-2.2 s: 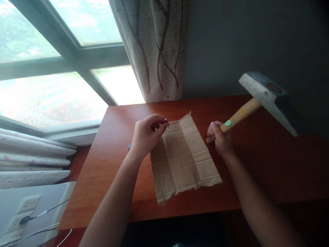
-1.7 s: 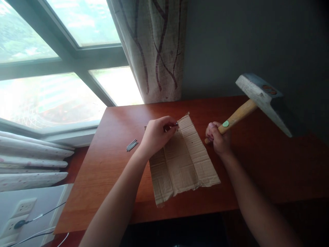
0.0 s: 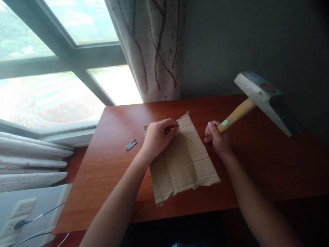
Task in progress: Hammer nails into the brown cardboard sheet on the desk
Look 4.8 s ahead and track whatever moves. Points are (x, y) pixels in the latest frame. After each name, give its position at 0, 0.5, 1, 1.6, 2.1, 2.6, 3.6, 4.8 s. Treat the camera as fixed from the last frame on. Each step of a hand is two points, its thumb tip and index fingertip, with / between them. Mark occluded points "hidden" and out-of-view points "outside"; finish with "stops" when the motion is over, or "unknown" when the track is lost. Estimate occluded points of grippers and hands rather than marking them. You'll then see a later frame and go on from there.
hammer with wooden handle: (247, 106) (247, 106) (237, 104) (202, 114) (201, 117) (200, 119) (204, 119) (201, 123)
left hand: (175, 129)/(177, 129) (175, 129)/(177, 129) (174, 131)/(178, 130) (174, 130)/(178, 129) (175, 130)/(178, 129) (175, 130)/(179, 130) (173, 135)/(176, 133) (182, 160)/(185, 156)
right hand: (209, 122)/(213, 135) (209, 122)/(213, 136) (210, 123)/(211, 128) (222, 133)/(239, 141) (221, 136)/(240, 143) (222, 137)/(241, 145) (223, 138)/(242, 147) (221, 141)/(240, 149)

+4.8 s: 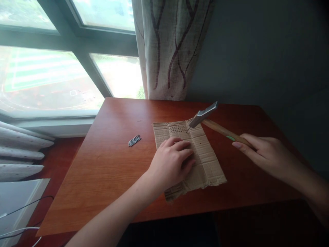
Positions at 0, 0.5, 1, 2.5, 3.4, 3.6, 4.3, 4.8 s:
hammer with wooden handle: (213, 126) (213, 126) (211, 127) (211, 128) (210, 121) (210, 120) (213, 124) (215, 119)
brown cardboard sheet: (188, 157) (188, 157) (188, 157) (188, 157) (184, 156) (184, 156) (192, 168) (193, 160)
steel nail: (188, 130) (188, 130) (188, 130) (188, 130) (187, 132) (188, 132) (190, 138) (192, 132)
left hand: (193, 159)/(195, 156) (193, 159)/(195, 156) (193, 159)/(195, 156) (193, 159)/(194, 156) (166, 141)/(161, 146) (166, 142)/(162, 147) (170, 151)/(167, 158) (171, 144)/(167, 150)
right hand: (233, 144)/(249, 153) (232, 145)/(247, 154) (230, 145)/(243, 154) (227, 146)/(239, 155) (206, 145)/(203, 149) (205, 146)/(204, 150) (211, 149)/(206, 149) (211, 145)/(208, 147)

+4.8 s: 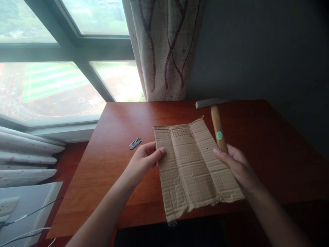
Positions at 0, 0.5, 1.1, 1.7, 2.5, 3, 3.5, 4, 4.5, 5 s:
hammer with wooden handle: (216, 119) (214, 121) (213, 121) (212, 119) (221, 98) (240, 102) (260, 106) (254, 106) (258, 105) (255, 105)
brown cardboard sheet: (193, 165) (191, 162) (190, 160) (190, 157) stops
left hand: (169, 149)/(166, 156) (170, 148)/(166, 153) (169, 146)/(166, 152) (159, 139)/(155, 142) (187, 155)/(188, 145) (186, 155)/(189, 147) (133, 149)/(135, 149) (131, 151)/(131, 153) (132, 153)/(131, 156) (133, 156)/(130, 158)
right hand: (213, 148)/(210, 150) (212, 148)/(211, 152) (210, 147)/(208, 150) (217, 140)/(211, 147) (214, 119)/(215, 127) (220, 123)/(220, 130) (228, 123)/(228, 137) stops

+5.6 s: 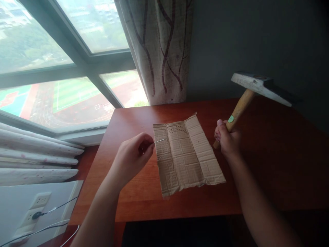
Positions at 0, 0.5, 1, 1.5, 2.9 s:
hammer with wooden handle: (244, 102) (241, 101) (240, 101) (240, 100) (237, 101)
steel nail: (159, 141) (169, 137) (180, 125) (183, 126) (183, 128)
left hand: (153, 146)/(151, 149) (164, 139)/(164, 141) (179, 127)/(180, 127) (180, 126)/(182, 127) (181, 130)/(183, 131)

